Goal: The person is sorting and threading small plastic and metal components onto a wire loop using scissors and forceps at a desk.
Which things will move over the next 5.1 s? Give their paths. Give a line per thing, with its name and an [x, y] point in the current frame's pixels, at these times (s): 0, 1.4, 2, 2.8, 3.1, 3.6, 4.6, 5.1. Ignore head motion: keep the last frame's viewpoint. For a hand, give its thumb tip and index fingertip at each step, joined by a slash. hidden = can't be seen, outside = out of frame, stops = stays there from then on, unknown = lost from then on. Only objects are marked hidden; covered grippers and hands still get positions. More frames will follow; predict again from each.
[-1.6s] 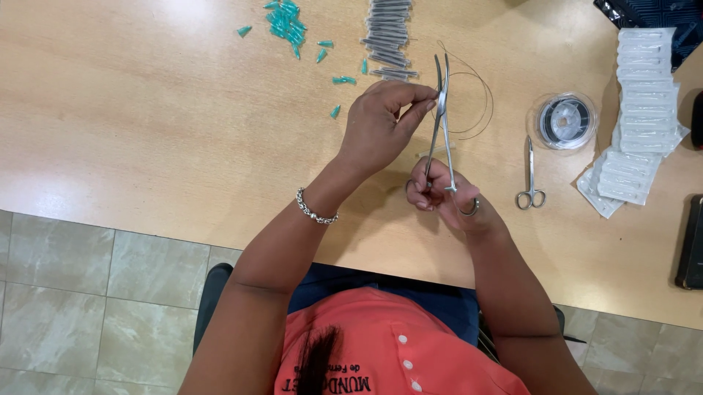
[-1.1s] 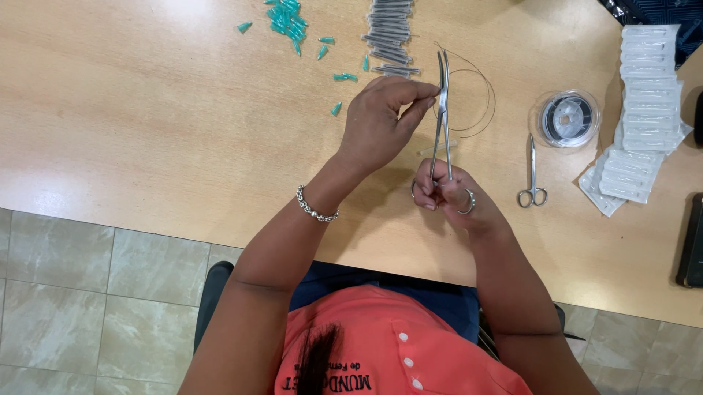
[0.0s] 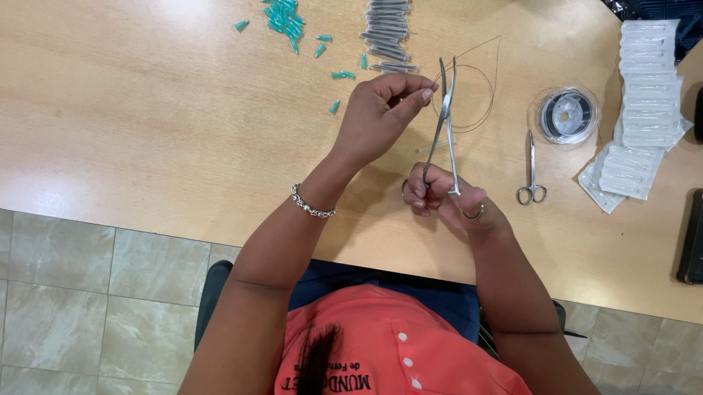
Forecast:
steel forceps: [444, 128] [441, 129] [442, 129] [441, 129] [440, 129] [439, 169] [396, 191] [395, 194]
black thread with needle: [469, 90] [468, 96] [467, 98] [468, 99] [468, 99] [460, 86] [452, 86] [459, 101]
left hand: [427, 93]/[434, 90] [428, 100]/[435, 95] [426, 101]/[435, 95] [426, 103]/[435, 96] [424, 102]/[433, 98] [384, 60]/[392, 51] [403, 80]/[409, 71] [429, 135]/[437, 128]
right hand: [488, 195]/[421, 195] [479, 189]/[430, 199] [480, 183]/[428, 200] [479, 183]/[429, 201] [468, 186]/[433, 199] [430, 232]/[436, 206] [438, 222]/[427, 180] [459, 143]/[466, 133]

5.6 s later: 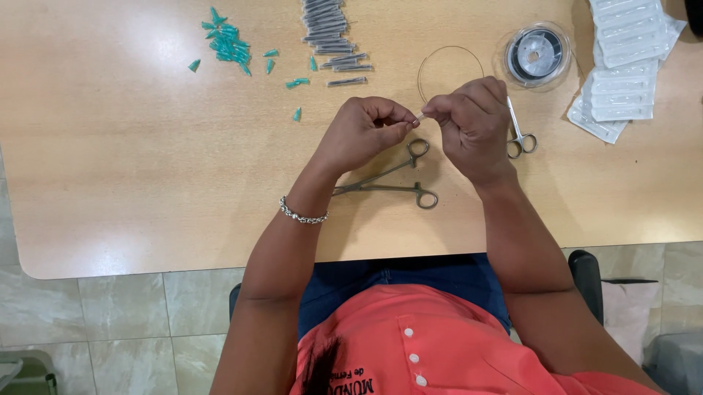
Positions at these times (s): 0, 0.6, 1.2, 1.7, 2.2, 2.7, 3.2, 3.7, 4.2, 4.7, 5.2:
black thread with needle: [444, 83] [445, 80] [436, 120] [438, 114] [428, 114] [419, 109] [409, 100] [434, 124] [419, 99] [422, 101] [419, 110]
left hand: [407, 128]/[416, 122] [406, 111]/[416, 96] [432, 138]/[441, 117] [429, 140]/[440, 121] [415, 128]/[427, 109] [411, 120]/[420, 100] [407, 103]/[411, 73] [427, 141]/[439, 120] [417, 113]/[421, 92] [412, 114]/[423, 100] [413, 123]/[423, 106]
right hand: [425, 103]/[428, 110] [417, 109]/[423, 113] [443, 100]/[441, 103] [448, 99]/[445, 105] [437, 105]/[436, 112] [426, 111]/[427, 119] [421, 111]/[423, 115] [442, 97]/[444, 100] [426, 109]/[427, 118] [430, 110]/[428, 114] [447, 102]/[445, 97]

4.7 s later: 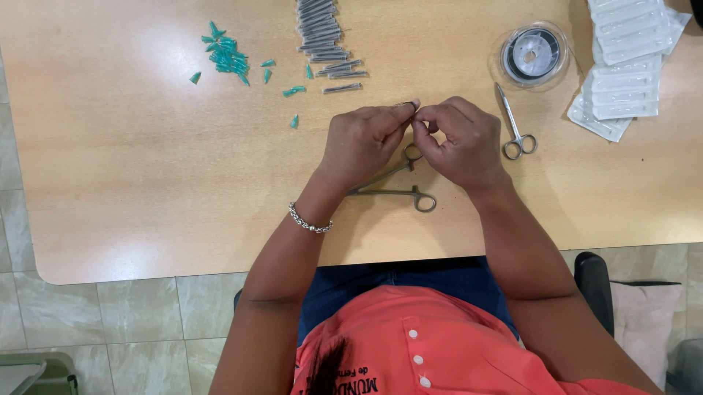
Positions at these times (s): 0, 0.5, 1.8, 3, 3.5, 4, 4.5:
black thread with needle: [413, 108] [411, 117] [417, 128] [397, 128] [421, 112] stops
left hand: [405, 121]/[415, 106] [405, 129]/[415, 112] [408, 137]/[408, 109] [395, 137]/[396, 106] [405, 129]/[400, 107] [390, 113]/[388, 112] [395, 115]/[395, 114]
right hand: [422, 116]/[419, 120] [437, 108]/[435, 104] [401, 152]/[405, 100] [402, 124]/[401, 125] [425, 102]/[428, 104] stops

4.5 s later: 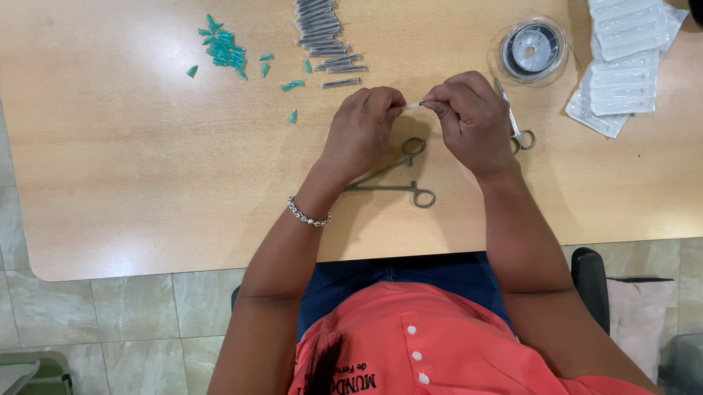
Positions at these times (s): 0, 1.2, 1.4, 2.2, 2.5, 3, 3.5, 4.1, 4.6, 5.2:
black thread with needle: [423, 103] [420, 110] [415, 112] [415, 108] [415, 110] [416, 117] [412, 118] [413, 114] [408, 110] [416, 86]
clear plastic needle cap: [408, 106] [414, 110] [413, 112] [415, 110] [415, 110] [416, 117] [412, 118] [412, 115] [409, 110] [416, 86]
left hand: [396, 110]/[397, 109] [403, 110]/[405, 108] [405, 113]/[409, 109] [411, 112]/[417, 102] [405, 117]/[412, 117] [411, 124]/[414, 126] [406, 120]/[410, 129] [405, 119]/[411, 124] [402, 115]/[410, 116] [261, 50]/[282, 55]
right hand: [427, 96]/[430, 96] [417, 114]/[422, 99] [410, 118]/[414, 100] [420, 104]/[418, 96] [414, 118]/[416, 99] [412, 123]/[417, 113] [411, 122]/[416, 112] [409, 117]/[421, 111] [406, 114]/[411, 109] [431, 95]/[437, 90]

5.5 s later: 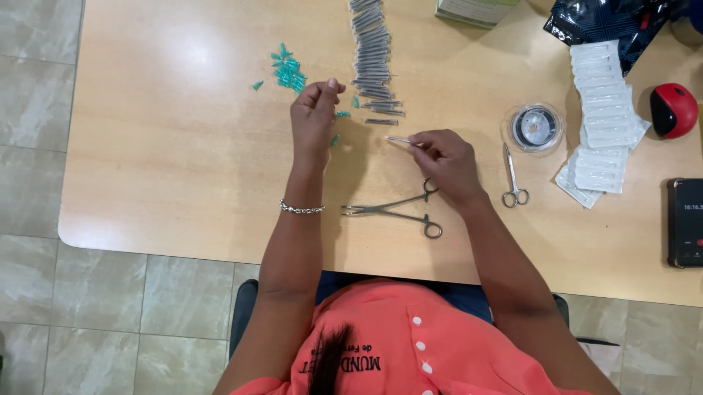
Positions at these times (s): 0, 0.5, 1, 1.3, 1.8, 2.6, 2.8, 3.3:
black thread with needle: [402, 140] [399, 119] [399, 119] [399, 119] hidden hidden hidden hidden
clear plastic needle cap: [402, 140] [399, 119] [399, 119] [399, 119] hidden hidden hidden hidden
green and white cardboard box: [475, 10] [475, 10] [475, 10] outside outside [518, 46] [514, 20] [525, 17]
strip of blister-packed needles: hidden hidden hidden hidden hidden [622, 32] [638, 90] [506, 196]
left hand: [330, 79]/[341, 88] [326, 79]/[337, 88] [361, 97]/[368, 105] [363, 99]/[369, 107] [417, 110]/[383, 69] [470, 95]/outside [468, 77]/outside [489, 204]/[484, 170]
right hand: [411, 146]/[414, 141] [446, 115]/[450, 108] outside outside outside [680, 35]/[689, 24] [695, 96]/[702, 94] [544, 202]/[536, 199]

